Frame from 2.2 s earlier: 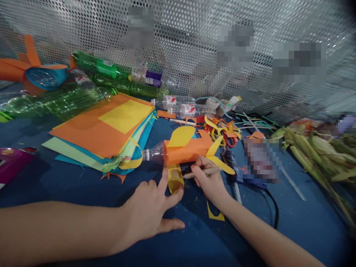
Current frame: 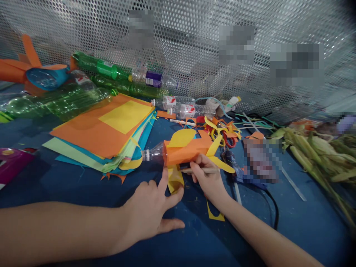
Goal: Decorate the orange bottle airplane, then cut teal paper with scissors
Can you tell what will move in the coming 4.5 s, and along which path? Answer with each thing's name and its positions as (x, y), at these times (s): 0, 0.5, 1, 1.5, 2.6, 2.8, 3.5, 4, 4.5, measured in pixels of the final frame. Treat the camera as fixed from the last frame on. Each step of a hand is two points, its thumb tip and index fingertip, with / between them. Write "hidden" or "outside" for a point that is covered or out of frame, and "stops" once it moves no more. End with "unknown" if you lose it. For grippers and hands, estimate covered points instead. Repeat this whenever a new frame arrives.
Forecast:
orange bottle airplane with yellow wings: (184, 151) (183, 151) (183, 152) (183, 152) (183, 152) (183, 151) (183, 151) (183, 147) (182, 142)
beige pen: (198, 171) (197, 171) (197, 171) (197, 170) (205, 174) (208, 175) (214, 177) (227, 175) (234, 175)
left hand: (183, 225)/(182, 189) (183, 224)/(182, 189) (183, 224)/(182, 189) (182, 225)/(182, 189) (183, 225)/(181, 189) (181, 221)/(180, 189) (182, 215)/(177, 181) (176, 184)/(175, 159) (167, 150)/(165, 136)
right hand: (190, 163)/(197, 171) (190, 162)/(197, 171) (189, 162)/(197, 171) (190, 162)/(197, 172) (197, 161)/(203, 172) (201, 161)/(206, 173) (210, 164)/(204, 170) (228, 160)/(217, 166) (233, 160)/(222, 166)

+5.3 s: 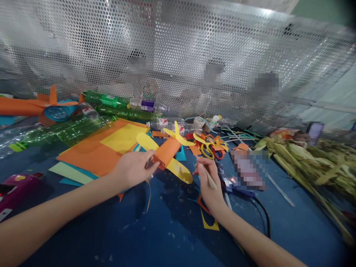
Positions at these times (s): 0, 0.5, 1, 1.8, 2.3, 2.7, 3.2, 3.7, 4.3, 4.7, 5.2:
orange bottle airplane with yellow wings: (166, 152) (165, 153) (165, 158) (163, 162) (164, 162) (173, 167) (171, 165) stops
beige pen: (209, 177) (207, 179) (218, 193) (208, 195) (195, 190) (185, 186) (182, 175) (180, 173) (182, 170) stops
left hand: (157, 163)/(154, 158) (157, 171)/(153, 150) (141, 161)/(148, 150) (149, 163)/(148, 156) (151, 162)/(152, 148) (159, 172)/(161, 157) (159, 169)/(157, 157) (158, 171)/(156, 162) (159, 166)/(157, 159) stops
right hand: (200, 165)/(199, 163) (196, 166)/(197, 165) (209, 178)/(207, 174) (203, 182)/(192, 193) (188, 182)/(183, 182) (179, 184)/(179, 181) (173, 168)/(177, 173) (171, 167)/(177, 172) stops

